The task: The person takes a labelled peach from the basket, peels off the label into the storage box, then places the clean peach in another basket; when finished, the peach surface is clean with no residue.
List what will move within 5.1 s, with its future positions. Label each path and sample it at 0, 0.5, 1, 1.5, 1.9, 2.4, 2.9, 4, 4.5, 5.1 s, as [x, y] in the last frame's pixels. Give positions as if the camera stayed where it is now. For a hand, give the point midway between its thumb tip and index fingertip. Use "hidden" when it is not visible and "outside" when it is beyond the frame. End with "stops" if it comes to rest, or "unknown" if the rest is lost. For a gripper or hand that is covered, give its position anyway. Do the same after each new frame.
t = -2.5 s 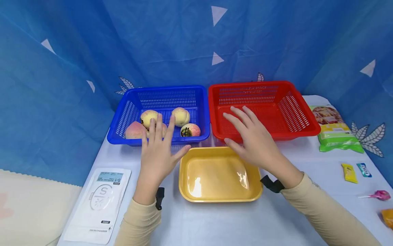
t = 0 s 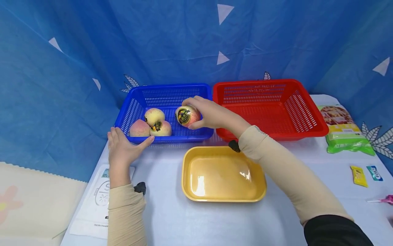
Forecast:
pink and yellow peach: [187, 115] [205, 114] [225, 125] [237, 128] [244, 134] [246, 141] [241, 146] [240, 148] [239, 148] [245, 148]
round black and gold label: [184, 116] [202, 113] [225, 124] [238, 129] [244, 135] [245, 143] [241, 148] [240, 151] [238, 151] [229, 162]
right hand: [185, 118] [203, 115] [223, 125] [235, 129] [242, 135] [243, 143] [238, 147] [236, 150] [235, 151] [242, 150]

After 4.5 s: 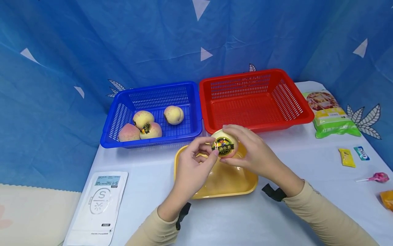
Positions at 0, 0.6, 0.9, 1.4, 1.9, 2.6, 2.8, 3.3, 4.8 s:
pink and yellow peach: [225, 143] [231, 142] [239, 139] [244, 137] [246, 136] [251, 133] [253, 132] [271, 112] [265, 100]
round black and gold label: [223, 146] [216, 158] [221, 166] [230, 171] [233, 172] [239, 180] stops
left hand: [217, 147] [212, 157] [218, 164] [228, 171] [230, 173] [214, 167] [205, 155] [200, 127] [210, 126]
right hand: [222, 147] [230, 145] [238, 141] [243, 139] [245, 138] [251, 134] [253, 132] [271, 111] [264, 99]

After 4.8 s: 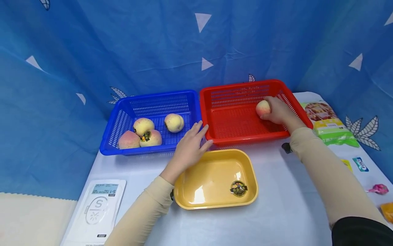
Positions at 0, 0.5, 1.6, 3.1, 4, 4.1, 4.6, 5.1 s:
pink and yellow peach: [174, 123] [174, 123] [174, 123] [174, 129] [185, 118] [188, 119] [195, 126] [203, 131]
round black and gold label: hidden hidden hidden hidden [176, 119] [180, 119] [187, 127] [194, 132]
left hand: [210, 133] [189, 132] [116, 141] [116, 141] [117, 141] [119, 140] [171, 130] [191, 131]
right hand: [263, 107] [259, 105] [176, 116] [169, 127] [183, 118] [186, 118] [193, 126] [202, 131]

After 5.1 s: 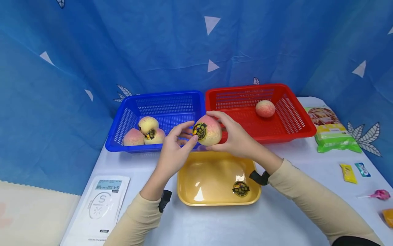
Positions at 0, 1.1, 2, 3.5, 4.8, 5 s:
pink and yellow peach: [208, 131] [222, 136] [239, 136] [262, 132] [275, 123] [275, 124]
round black and gold label: [200, 131] [212, 137] [224, 142] [234, 192] stops
left hand: [196, 130] [210, 136] [223, 141] [234, 166] [213, 131] [213, 131]
right hand: [206, 130] [220, 136] [238, 136] [262, 132] [275, 123] [274, 123]

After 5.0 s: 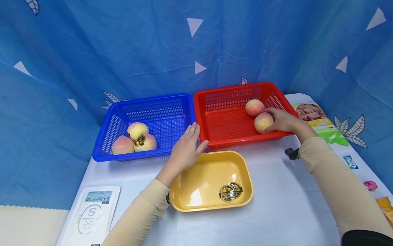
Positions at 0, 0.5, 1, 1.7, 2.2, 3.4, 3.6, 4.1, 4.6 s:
pink and yellow peach: [146, 143] [146, 143] [146, 143] [146, 143] [143, 141] [155, 132] [163, 131] [186, 130] [197, 136]
round black and gold label: [140, 141] [140, 141] [140, 141] [140, 141] [139, 140] [148, 132] [156, 131] [180, 132] [193, 138]
left hand: [203, 134] [184, 134] [127, 139] [111, 146] unknown
right hand: [263, 121] [249, 109] [199, 118] [151, 134] [142, 141] [153, 131] [161, 131] [185, 130] [197, 136]

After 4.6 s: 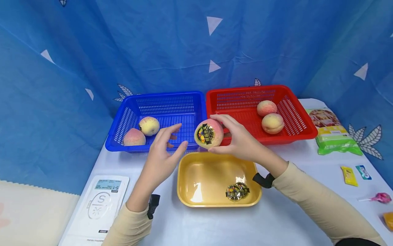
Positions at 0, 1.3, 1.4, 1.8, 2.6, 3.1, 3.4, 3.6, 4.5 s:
pink and yellow peach: [209, 134] [220, 138] [220, 139] [228, 136] [243, 135] [245, 137] [245, 137] [247, 135] [248, 114]
round black and gold label: [205, 135] [214, 141] [215, 141] [221, 142] [229, 179] [231, 186] stops
left hand: [183, 134] [209, 139] [210, 140] [216, 142] [228, 177] [230, 185] [230, 174] [224, 153] [218, 133]
right hand: [208, 134] [218, 139] [219, 139] [227, 137] [244, 137] [246, 138] [247, 138] [248, 136] [248, 112]

